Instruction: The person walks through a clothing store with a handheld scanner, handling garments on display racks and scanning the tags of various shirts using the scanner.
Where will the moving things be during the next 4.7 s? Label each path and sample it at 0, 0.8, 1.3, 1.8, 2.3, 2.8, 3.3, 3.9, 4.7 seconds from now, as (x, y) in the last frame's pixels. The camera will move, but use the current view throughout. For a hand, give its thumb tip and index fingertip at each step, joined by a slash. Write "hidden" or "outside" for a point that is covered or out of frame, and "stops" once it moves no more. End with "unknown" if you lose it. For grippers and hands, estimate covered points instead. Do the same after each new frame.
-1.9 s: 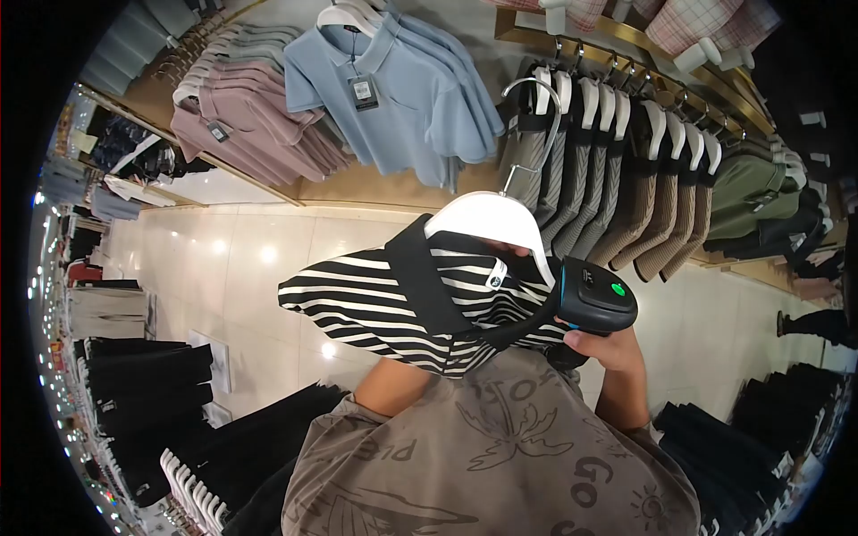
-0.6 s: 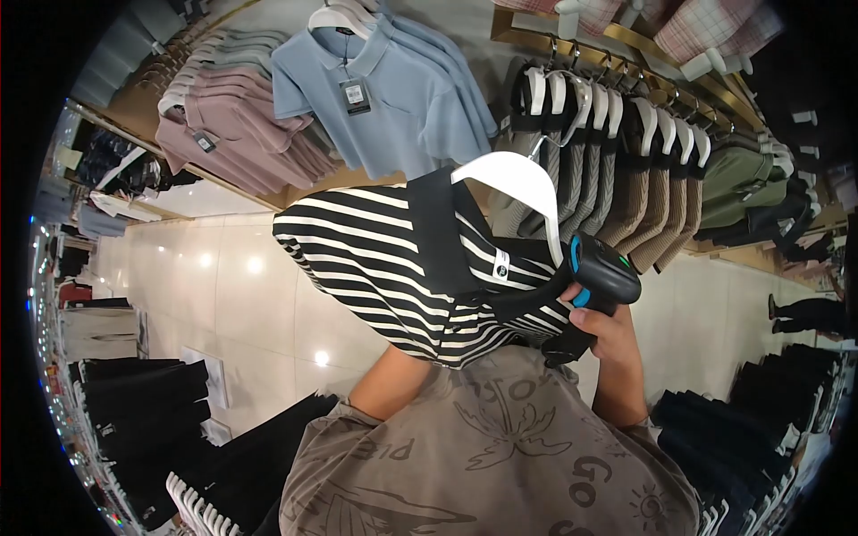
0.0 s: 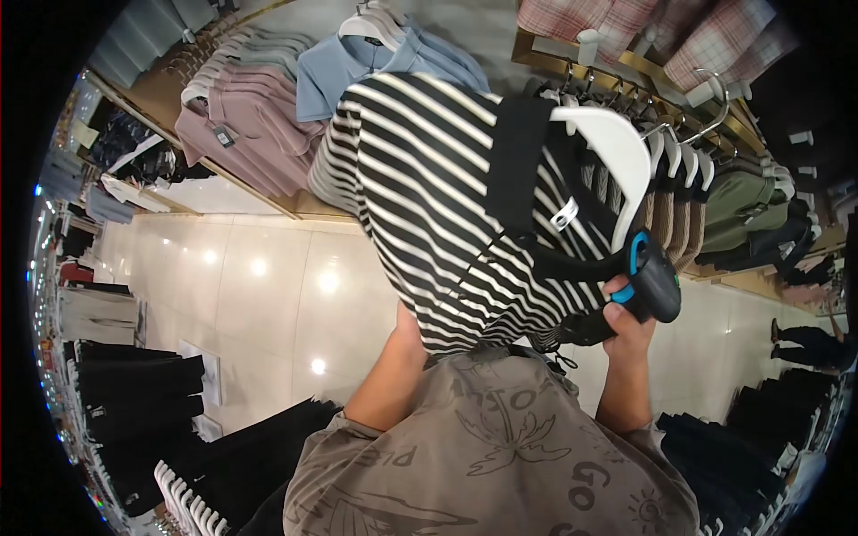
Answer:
black and white striped polo shirt on white hanger: (472, 228) (498, 222) (507, 232) (497, 232) (494, 237) (490, 238) (481, 254) (497, 256) (487, 266)
black and blue handheld barcode scanner: (648, 279) (658, 277) (649, 285) (636, 299) (630, 298) (626, 301) (605, 307) (605, 319) (603, 321)
left hand: (412, 264)/(452, 256) (479, 293)/(475, 257) (495, 302)/(492, 268) (517, 300)/(512, 275) (508, 296)/(508, 279) (517, 306)/(518, 289) (521, 309)/(527, 299) (511, 299)/(503, 271) (512, 311)/(508, 289)
right hand: (608, 314)/(617, 274) (622, 301)/(634, 265) (609, 311)/(626, 270) (592, 327)/(604, 293) (584, 326)/(598, 293) (583, 328)/(594, 297) (564, 334)/(573, 303) (571, 340)/(576, 319) (568, 340)/(575, 318)

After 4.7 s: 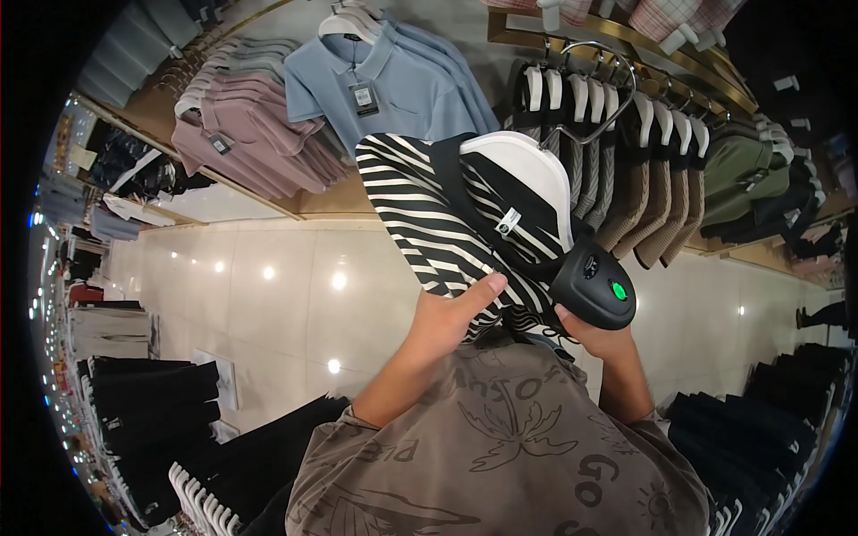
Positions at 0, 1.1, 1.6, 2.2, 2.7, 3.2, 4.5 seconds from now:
black and white striped polo shirt on white hanger: (466, 234) (490, 246) (515, 251) (529, 254) (523, 253) (490, 263) (411, 325)
black and blue handheld barcode scanner: (594, 285) (611, 298) (629, 305) (631, 298) (632, 292) (679, 320) (696, 303)
left hand: (495, 278)/(490, 257) (506, 294)/(503, 273) (533, 302)/(529, 276) (547, 304)/(543, 282) (523, 291)/(513, 270) (456, 293)/(460, 297) (273, 257)/(318, 281)
right hand: (558, 307)/(563, 283) (577, 318)/(583, 297) (592, 325)/(601, 299) unknown

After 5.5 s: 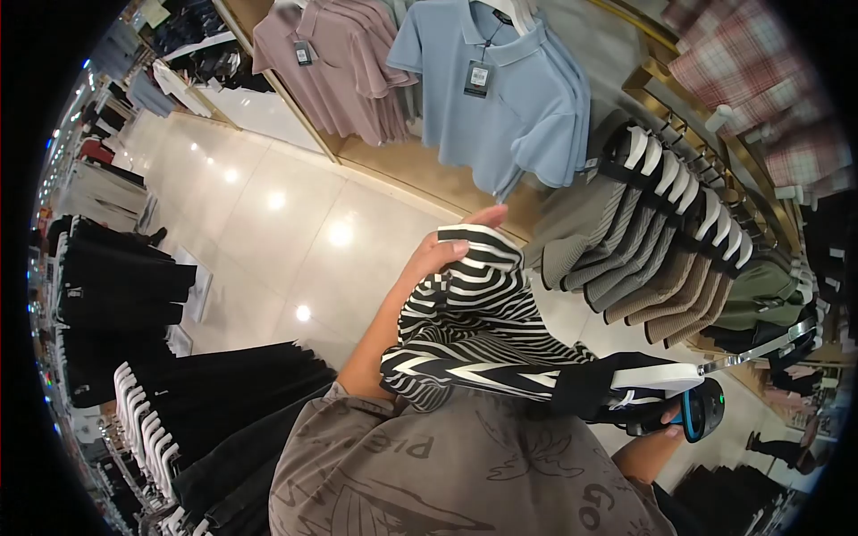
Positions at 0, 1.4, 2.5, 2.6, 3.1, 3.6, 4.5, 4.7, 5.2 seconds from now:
black and white striped polo shirt on white hanger: (489, 335) (501, 351) (592, 225) (576, 233) (527, 236) (528, 239) (524, 247) (522, 248) (510, 279)
black and blue handheld barcode scanner: (697, 409) (702, 414) (741, 314) (715, 311) (622, 291) (613, 292) (611, 295) (610, 298) (589, 311)
left hand: (457, 238)/(494, 218) (501, 240)/(514, 259) (478, 316)/(487, 306) (472, 281)/(492, 270) (519, 281)/(562, 252) (534, 282)/(550, 260) (544, 304)/(566, 286) (542, 308)/(563, 284) (447, 239)/(465, 205)
right hand: (663, 437)/(665, 410) (672, 425)/(682, 399) (700, 329)/(725, 296) (670, 331)/(695, 292) (575, 326)/(597, 273) (568, 326)/(580, 296) (569, 321)/(585, 283) (569, 324)/(585, 290) (554, 335)/(568, 311)

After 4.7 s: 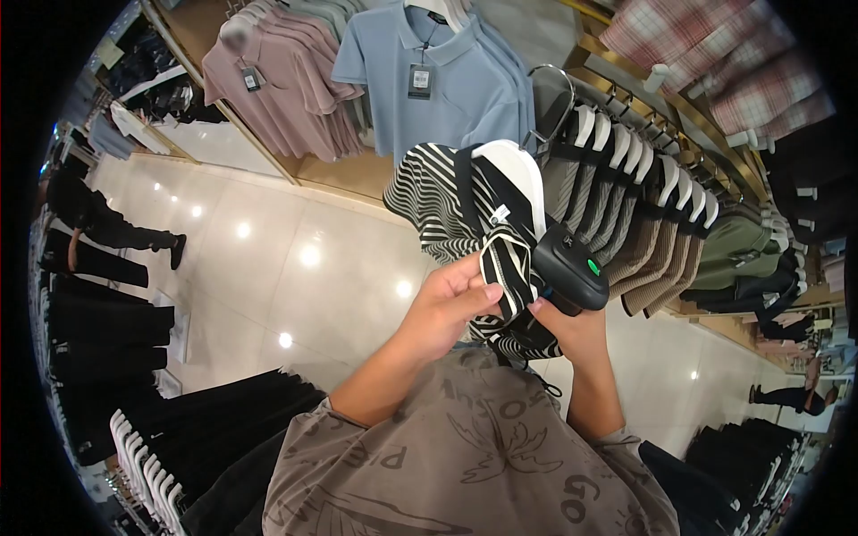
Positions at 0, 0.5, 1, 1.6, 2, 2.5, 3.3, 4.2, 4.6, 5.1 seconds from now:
black and white striped polo shirt on white hanger: (472, 234) (466, 267) (439, 275) (418, 273) (372, 277) (362, 266) (394, 254) (435, 212) (468, 216) (463, 230)
black and blue handheld barcode scanner: (570, 271) (553, 288) (544, 298) (501, 298) (471, 294) (469, 298) (540, 287) (678, 377) (725, 433) (690, 326)
left hand: (499, 289)/(518, 263) (397, 236)/(410, 202) (371, 242)/(380, 211) (412, 299)/(429, 279) (413, 311)/(428, 292) (405, 302)/(419, 281) (378, 280)/(383, 270) (421, 316)/(406, 305) (421, 298)/(412, 283) (388, 285)/(407, 277)
right hand: (532, 303)/(543, 267) (522, 317)/(532, 292) (512, 326)/(522, 305) (470, 331)/(480, 301) (442, 331)/(447, 288) (433, 346)/(438, 290) (495, 341)/(509, 272) (609, 427)/(622, 356) (649, 462)/(689, 390) (637, 380)/(668, 301)

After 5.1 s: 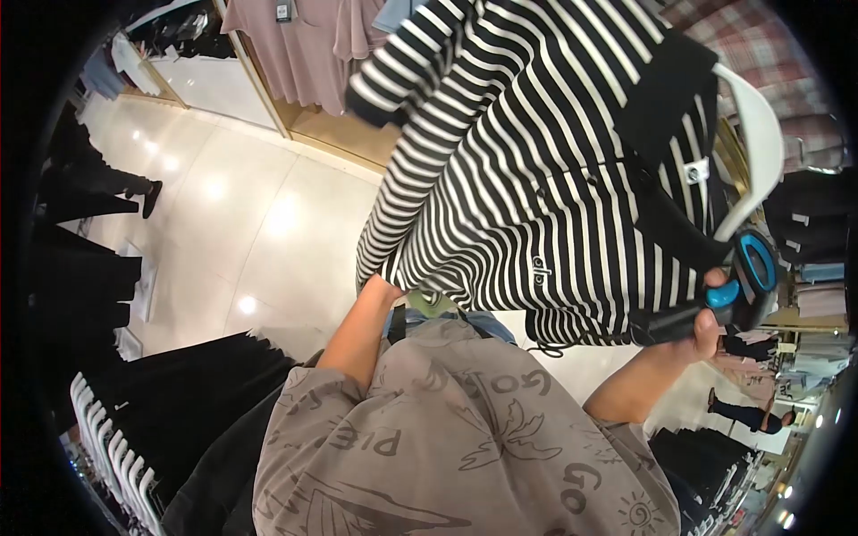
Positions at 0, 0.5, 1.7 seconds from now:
black and white striped polo shirt on white hanger: (536, 188) (505, 227) (426, 219)
black and blue handheld barcode scanner: (741, 284) (648, 252) (536, 300)
left hand: (415, 240)/(432, 235) (383, 225)/(425, 210) (386, 193)/(419, 184)
right hand: (706, 324)/(722, 267) (597, 271)/(623, 231) (499, 336)/(509, 292)

